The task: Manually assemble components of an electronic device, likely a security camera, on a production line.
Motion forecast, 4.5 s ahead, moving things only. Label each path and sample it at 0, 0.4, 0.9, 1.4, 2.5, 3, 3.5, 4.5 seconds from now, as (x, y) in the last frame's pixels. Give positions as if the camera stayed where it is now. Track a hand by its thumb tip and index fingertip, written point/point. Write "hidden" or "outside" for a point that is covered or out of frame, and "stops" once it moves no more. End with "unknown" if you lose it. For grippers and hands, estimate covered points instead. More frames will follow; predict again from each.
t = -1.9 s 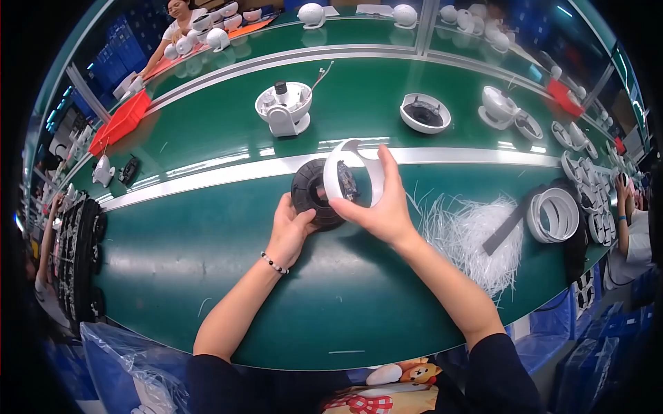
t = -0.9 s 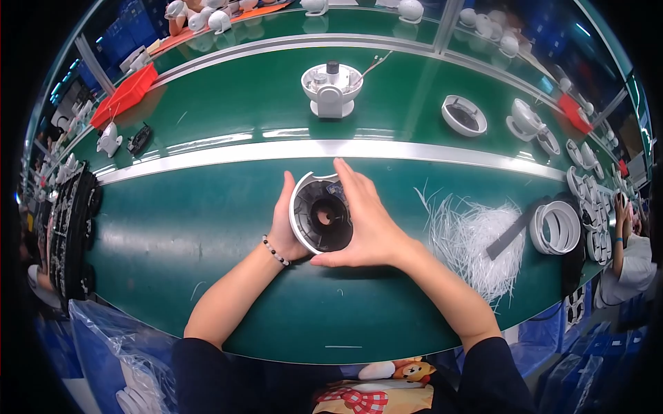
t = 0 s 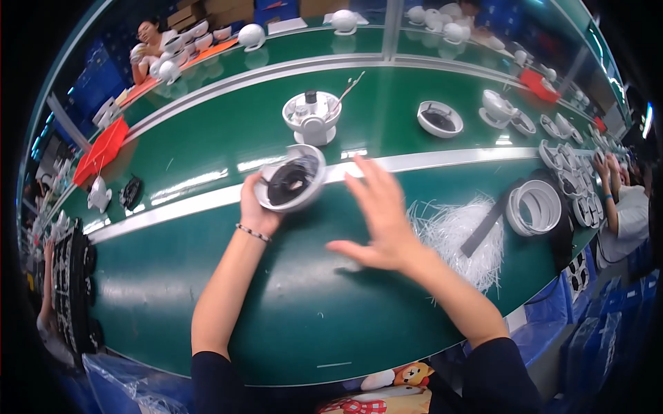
black disc with circuit board: (289, 181) (233, 136) (294, 135) stops
white notched plastic ring: (291, 179) (235, 135) (295, 136) stops
black disc with circuit board: hidden hidden hidden (75, 278) (204, 226) (247, 250) (231, 239) (219, 244)
white notched plastic ring: (538, 206) (521, 217) (532, 183) (322, 232) (304, 279) (300, 272) (310, 249) (233, 239)
left hand: (261, 171)/(282, 163) (209, 124)/(219, 126) (111, 195)/(110, 188) (88, 276)/(75, 281) (230, 240)/(211, 210) (235, 248)/(224, 234) (222, 235)/(214, 225) (206, 239)/(202, 227)
right hand: (335, 245)/(349, 174) (530, 209)/(545, 199) (551, 176)/(552, 170) (348, 197)/(328, 194) (329, 320)/(300, 277) (324, 307)/(293, 241) (300, 281)/(310, 213) (220, 268)/(246, 194)

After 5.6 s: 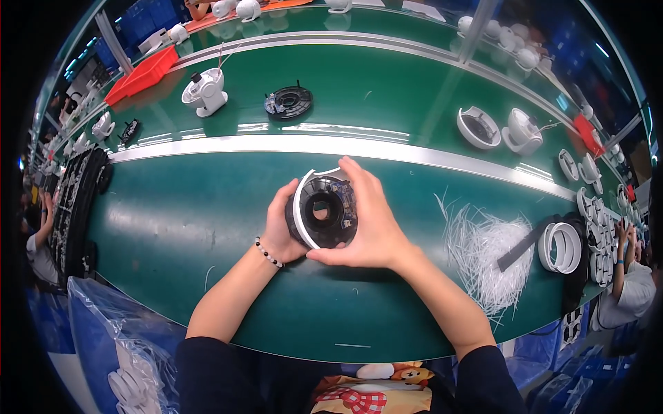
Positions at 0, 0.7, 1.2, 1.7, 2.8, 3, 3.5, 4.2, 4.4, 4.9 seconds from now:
black disc with circuit board: (321, 210) (294, 214) (276, 208) (266, 205) (351, 97) stops
white notched plastic ring: (326, 210) (297, 213) (276, 207) (266, 204) (352, 97) stops
black disc with circuit board: (289, 102) (289, 102) (289, 102) (289, 102) (289, 102) (284, 99) (185, 159) (159, 172) (135, 174) (143, 192)
white notched plastic ring: (564, 247) (564, 247) (564, 247) (564, 247) (543, 260) (513, 200) (300, 234) (261, 172) (252, 165) (211, 191)
left hand: (293, 176)/(333, 179) (266, 180)/(307, 180) (238, 175)/(293, 174) (242, 176)/(286, 174) (303, 75)/(293, 63) (294, 99)/(287, 85) (218, 167)/(216, 154) (201, 190)/(205, 161) (164, 186)/(201, 163) (160, 159)/(196, 165)
right hand: (318, 253)/(346, 164) (297, 259)/(307, 162) (263, 241)/(303, 157) (263, 244)/(283, 159) (570, 248)/(570, 245) (496, 191)/(490, 173) (243, 276)/(221, 235) (184, 189)/(254, 145) (178, 191)/(242, 129) (170, 227)/(191, 144)

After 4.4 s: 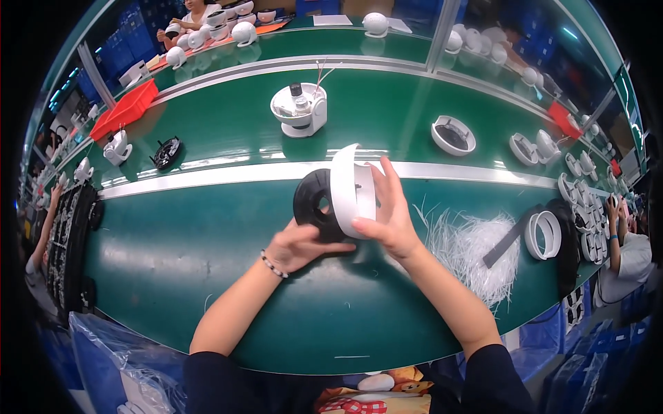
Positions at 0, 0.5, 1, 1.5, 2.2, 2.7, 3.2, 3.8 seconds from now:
black disc with circuit board: (325, 206) (287, 228) (261, 233) (259, 217) (173, 148) stops
white notched plastic ring: (353, 193) (296, 222) (263, 233) (262, 215) (173, 147) stops
black disc with circuit board: (168, 152) (168, 152) (168, 152) (168, 152) (168, 152) (183, 153) (197, 194) (203, 210)
white notched plastic ring: (546, 234) (546, 234) (546, 234) (546, 234) (527, 244) (363, 186) (261, 252) (246, 245)
left hand: (308, 219)/(336, 192) (266, 188)/(319, 195) (253, 189)/(300, 197) (229, 189)/(257, 182) (193, 132)/(173, 133) (176, 149)/(166, 146) (192, 190)/(191, 180) (200, 213)/(198, 201)
right hand: (351, 223)/(384, 160) (316, 265)/(335, 172) (286, 269)/(296, 185) (266, 262)/(295, 177) (517, 224)/(526, 236) (386, 243)/(386, 242) (276, 287)/(277, 224) (245, 282)/(260, 199)

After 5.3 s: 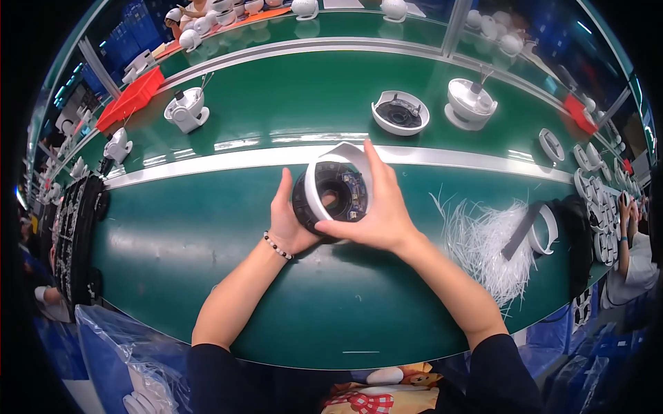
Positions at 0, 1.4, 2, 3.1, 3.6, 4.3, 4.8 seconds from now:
black disc with circuit board: (328, 199) (298, 196) (286, 198) (318, 98) (375, 109) stops
white notched plastic ring: (340, 186) (305, 194) (285, 198) (321, 98) (375, 110) stops
black disc with circuit board: (94, 284) (94, 284) (94, 284) (94, 284) (94, 284) (116, 218) (229, 199)
white notched plastic ring: (542, 228) (542, 228) (542, 228) (519, 229) (465, 236) (352, 245) (332, 284)
left hand: (285, 167)/(336, 168) (253, 171)/(307, 166) (234, 172)/(295, 169) (280, 85)/(286, 92) (78, 244)/(66, 245) (107, 211)/(97, 216) (199, 186)/(193, 181)
right hand: (325, 229)/(370, 143) (286, 230)/(336, 147) (268, 236)/(314, 150) (501, 252)/(510, 253) unknown

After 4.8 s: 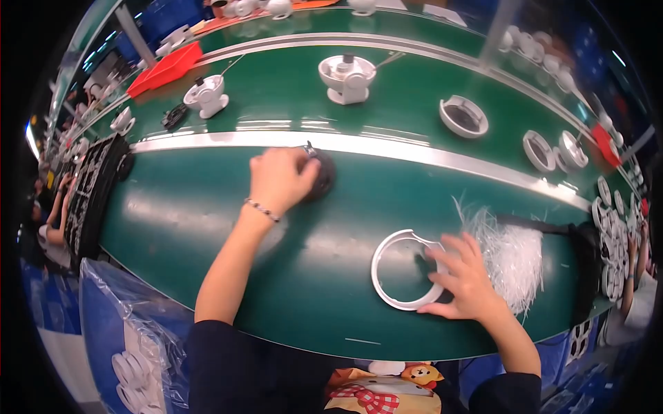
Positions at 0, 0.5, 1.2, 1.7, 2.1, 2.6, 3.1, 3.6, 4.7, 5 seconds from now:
black disc with circuit board: (309, 174) (332, 179) (339, 186) (321, 206) (292, 216) (270, 213) (251, 211) (242, 215) (331, 142) (316, 118)
white notched plastic ring: (408, 270) (417, 247) (370, 207) (327, 208) (276, 217) (250, 214) (234, 210) (241, 214) (319, 143) (316, 118)
left hand: (308, 160)/(297, 153) (317, 171)/(314, 163) (341, 227)/(341, 187) (301, 194)/(323, 184) (262, 175)/(306, 183) (246, 178)/(284, 181) (228, 170)/(272, 178) (238, 184)/(259, 180) (310, 127)/(321, 130) (296, 111)/(302, 119)
right hand: (423, 310)/(439, 277) (424, 289)/(419, 270) (356, 220)/(404, 176) (318, 236)/(373, 168) (281, 252)/(321, 167) (256, 247)/(288, 173) (245, 246)/(267, 170) (253, 239)/(259, 169) (303, 180)/(320, 139) (288, 202)/(300, 165)

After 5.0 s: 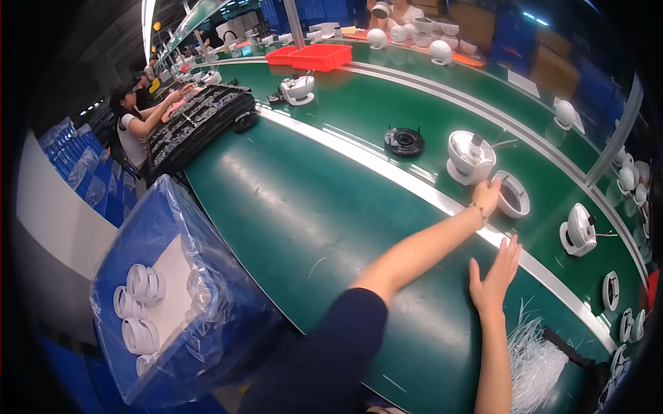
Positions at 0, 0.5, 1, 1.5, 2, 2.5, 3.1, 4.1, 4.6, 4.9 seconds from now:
black disc with circuit board: (511, 195) (521, 210) stops
white notched plastic ring: (511, 195) (521, 210) stops
black disc with circuit board: (245, 122) (245, 122) (236, 126) (258, 137) (341, 193) (350, 191) stops
stack of white plastic rings: (146, 284) (146, 284) (146, 284) (146, 284) (146, 284) (143, 269) (180, 273) (146, 233) (200, 276) hidden
left hand: (494, 177)/(491, 185) (284, 137)/(272, 120) (255, 131)/(240, 118) (270, 141)/(260, 127) (354, 211)/(347, 197) (144, 273)/(133, 259) (172, 289)/(166, 276) (158, 254)/(156, 247) (202, 295)/(203, 287) (338, 247)/(353, 244)
right hand: (473, 262)/(505, 237) (468, 272)/(490, 241) (468, 276)/(483, 247) (450, 270)/(466, 243) (436, 246)/(451, 227) (458, 243)/(465, 225) (427, 243)/(438, 221) (434, 250)/(437, 226) (417, 232)/(423, 208) (374, 240)/(384, 215)

